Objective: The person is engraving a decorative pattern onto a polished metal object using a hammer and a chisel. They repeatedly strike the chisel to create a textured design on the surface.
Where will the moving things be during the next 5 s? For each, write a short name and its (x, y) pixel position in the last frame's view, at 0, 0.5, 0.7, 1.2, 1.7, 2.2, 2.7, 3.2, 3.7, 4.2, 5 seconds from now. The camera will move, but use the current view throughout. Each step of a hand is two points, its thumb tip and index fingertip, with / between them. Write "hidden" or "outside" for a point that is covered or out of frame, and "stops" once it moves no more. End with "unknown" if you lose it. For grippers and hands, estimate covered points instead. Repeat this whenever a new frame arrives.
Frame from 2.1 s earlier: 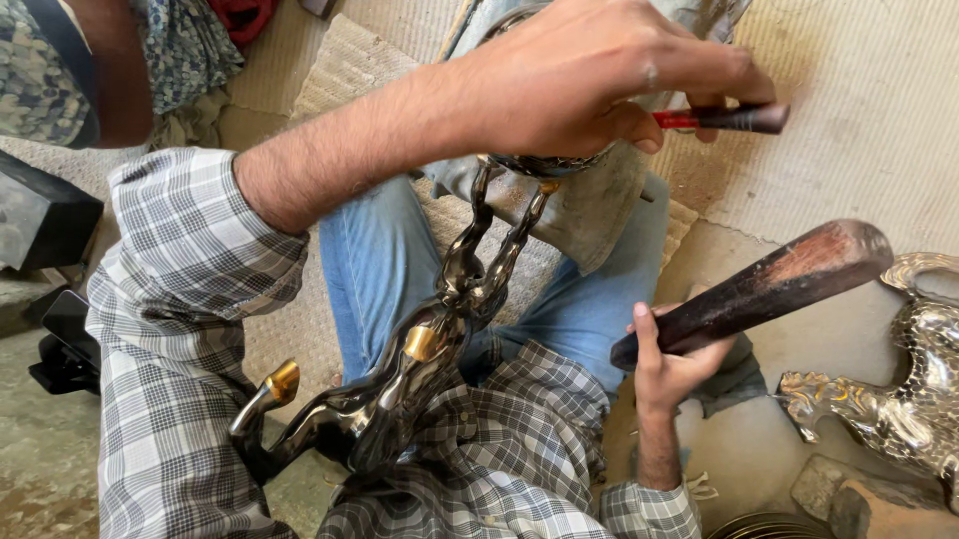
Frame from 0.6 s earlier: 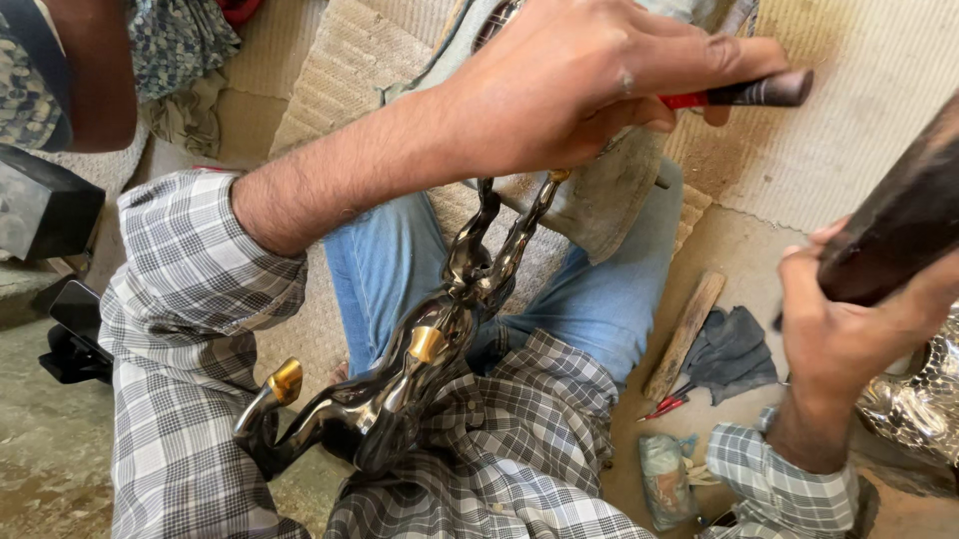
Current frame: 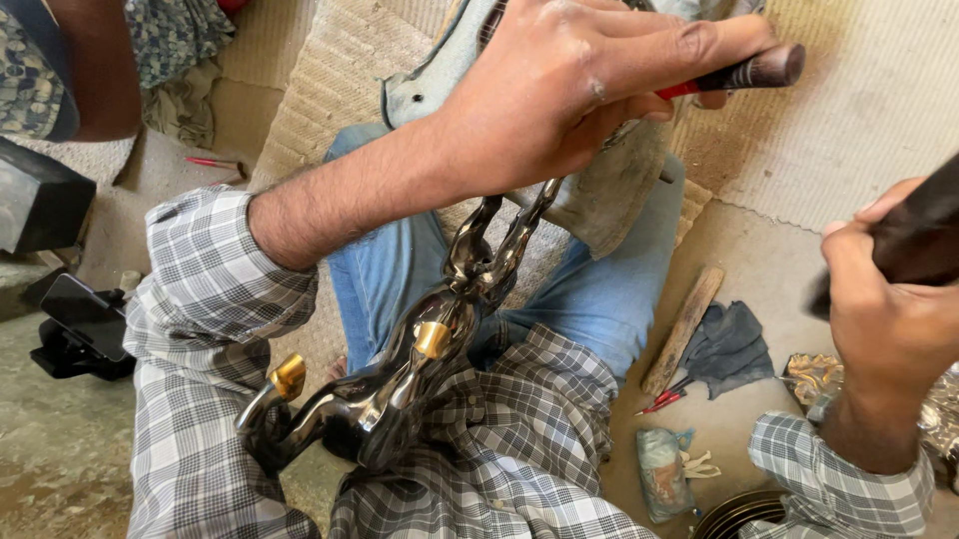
red-banded metal chisel: (716, 78) (693, 73) (687, 86) (639, 57) (637, 83) (632, 107) (675, 130) (685, 174) (698, 158) (683, 184) (687, 157)
dark wooden mallet: (907, 240) (924, 252) (867, 136) (851, 243) (842, 228) (907, 260) (810, 183) (810, 245) (805, 265) (824, 349) (802, 209)
left hand: (631, 86)/(749, 18) (650, 102)/(731, 29) (644, 107)/(723, 36) (617, 89)/(647, 19) (615, 106)/(645, 55) (619, 120)/(642, 77) (625, 124)/(706, 91) (632, 129)/(733, 156) (669, 153)/(768, 155) (641, 176)/(741, 182) (636, 134)/(733, 135)
right hand: (841, 248)/(856, 241) (890, 246)/(896, 238) (919, 246)/(908, 253) (722, 264)/(833, 246) (710, 279)/(826, 254) (817, 274)/(913, 243) (805, 278)/(893, 248) (757, 290)/(836, 313) (698, 285)/(810, 292) (723, 292)/(834, 326) (760, 269)/(894, 274)

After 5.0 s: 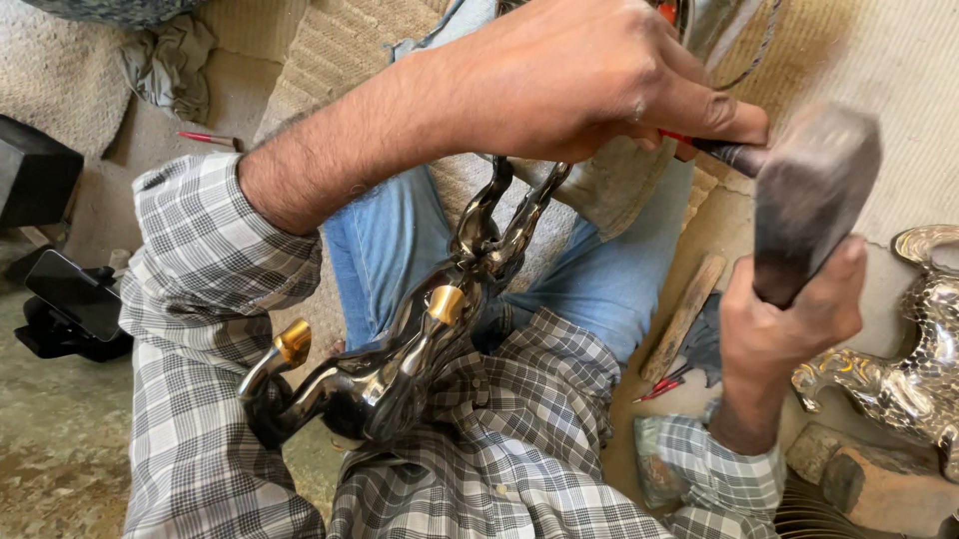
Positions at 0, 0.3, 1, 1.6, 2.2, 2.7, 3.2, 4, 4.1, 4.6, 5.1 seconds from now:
red-banded metal chisel: (701, 145) (706, 141) (602, 81) (662, 110) (672, 66) (696, 96) (723, 130) (704, 172) (721, 153) (703, 184) (728, 157)
dark wooden mallet: (809, 202) (867, 192) (924, 174) (879, 160) (877, 159) (930, 204) (812, 193) (810, 272) (791, 218) (823, 327) (852, 319)
left hand: (649, 121)/(751, 123) (643, 82)/(739, 97) (613, 99)/(605, 49) (628, 119)/(663, 85) (650, 96)/(693, 30) (656, 108)/(727, 59) (668, 121)/(787, 103) (653, 140)/(766, 148) (665, 130)/(785, 138) (657, 197)/(749, 189) (672, 130)/(795, 133)
right hand: (764, 263)/(901, 269) (788, 256)/(891, 243) (870, 252)/(904, 214) (874, 260)/(924, 214) (871, 243)/(953, 215) (851, 240)/(925, 200) (773, 269)/(890, 239) (737, 273)/(851, 261) (717, 275)/(820, 249) (723, 283)/(859, 314) (771, 291)/(930, 332)

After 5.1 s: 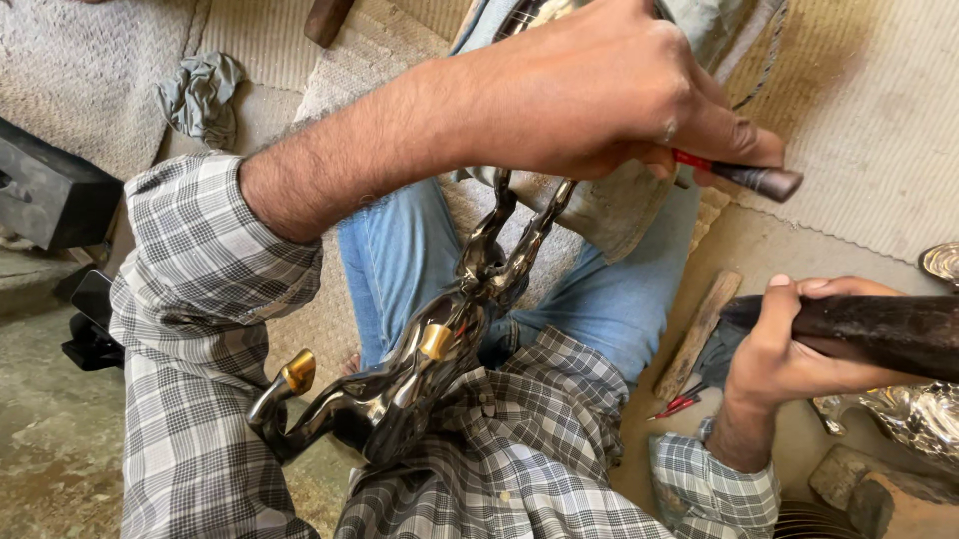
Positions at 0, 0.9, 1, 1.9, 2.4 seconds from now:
red-banded metal chisel: (719, 168) (700, 119) (682, 111) (606, 100) (631, 119)
dark wooden mallet: (869, 329) (890, 266) (903, 282) (958, 250) (831, 138)
left hand: (664, 140)/(785, 143) (624, 114)/(720, 82) (625, 113)/(703, 81) (620, 118)/(610, 71) (610, 124)/(649, 92)
right hand: (784, 299)/(953, 344) (845, 245)/(934, 224) (855, 248)/(945, 221) (925, 229)/(936, 215) (937, 236)/(920, 198)

